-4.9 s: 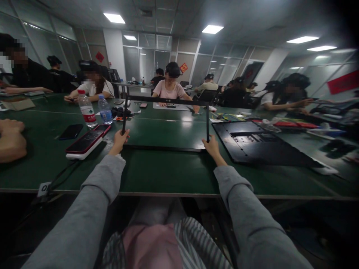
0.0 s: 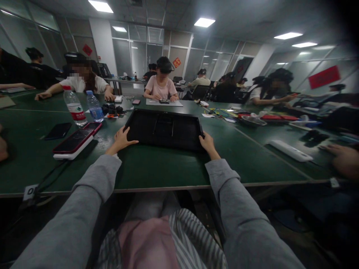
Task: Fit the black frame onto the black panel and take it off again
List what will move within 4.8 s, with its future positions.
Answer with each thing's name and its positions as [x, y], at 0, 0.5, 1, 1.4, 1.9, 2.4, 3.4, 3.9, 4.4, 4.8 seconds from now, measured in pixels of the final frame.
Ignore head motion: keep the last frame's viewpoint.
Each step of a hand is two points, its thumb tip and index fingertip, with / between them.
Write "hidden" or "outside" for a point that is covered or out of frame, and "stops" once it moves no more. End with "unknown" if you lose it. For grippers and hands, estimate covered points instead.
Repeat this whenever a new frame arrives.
black rectangular bezel frame: [164, 129] [164, 130] [161, 131] [162, 131] [161, 130] [159, 131] [192, 125] [242, 131] [224, 119] [205, 108]
black plastic back panel: [164, 130] [164, 130] [161, 132] [162, 132] [161, 131] [159, 132] [192, 126] [241, 132] stops
left hand: [139, 139]/[131, 128] [127, 132]/[124, 128] [123, 132]/[120, 133] [125, 131]/[121, 134] [125, 131]/[122, 133] [123, 132]/[121, 133] [118, 129]/[117, 130] [119, 130]/[117, 131] stops

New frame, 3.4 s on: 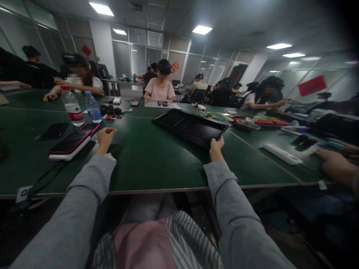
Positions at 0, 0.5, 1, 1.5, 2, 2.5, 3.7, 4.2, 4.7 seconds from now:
black rectangular bezel frame: [190, 127] [237, 134] [220, 123] [202, 111] [166, 115] [161, 117] [157, 134] stops
black plastic back panel: [190, 129] [236, 135] stops
left hand: [116, 130]/[115, 130] [117, 131]/[115, 132] [118, 132]/[115, 132] [118, 132]/[116, 133] [123, 132]/[117, 126] [121, 132]/[119, 130] [122, 136]/[121, 137] [135, 139]/[132, 135] unknown
right hand: [208, 134]/[214, 128] [237, 153]/[257, 154] unknown

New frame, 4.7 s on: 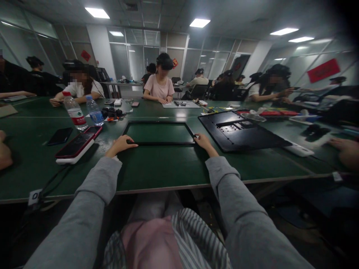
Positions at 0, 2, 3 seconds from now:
black rectangular bezel frame: [160, 133] [168, 110] [166, 127]
black plastic back panel: [239, 132] [169, 130] [166, 130]
right hand: [195, 138]/[194, 136] [205, 128]/[206, 127] [199, 132]/[199, 125]

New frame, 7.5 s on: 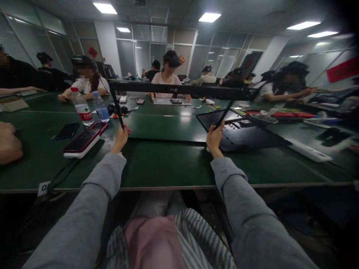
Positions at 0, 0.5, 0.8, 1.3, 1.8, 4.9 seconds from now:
black rectangular bezel frame: [173, 116] [164, 128] [164, 132] [164, 133] [165, 133] [167, 122]
left hand: [128, 123]/[127, 124] [127, 132]/[128, 133] [129, 135]/[128, 137] unknown
right hand: [203, 124]/[214, 118] [201, 134]/[204, 133] [202, 137]/[202, 136] [202, 138]/[201, 135] [202, 139]/[201, 133] [203, 127]/[205, 126]

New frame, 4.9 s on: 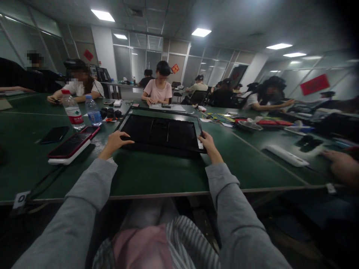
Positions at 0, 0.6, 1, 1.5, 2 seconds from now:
black rectangular bezel frame: [161, 128] [161, 133] [158, 134] [155, 134] [159, 133]
left hand: [135, 142]/[130, 138] [133, 146]/[128, 144] [131, 138]/[127, 140] [119, 137]/[118, 133] [118, 135]/[118, 132]
right hand: [196, 133]/[197, 132] [195, 139]/[195, 132] stops

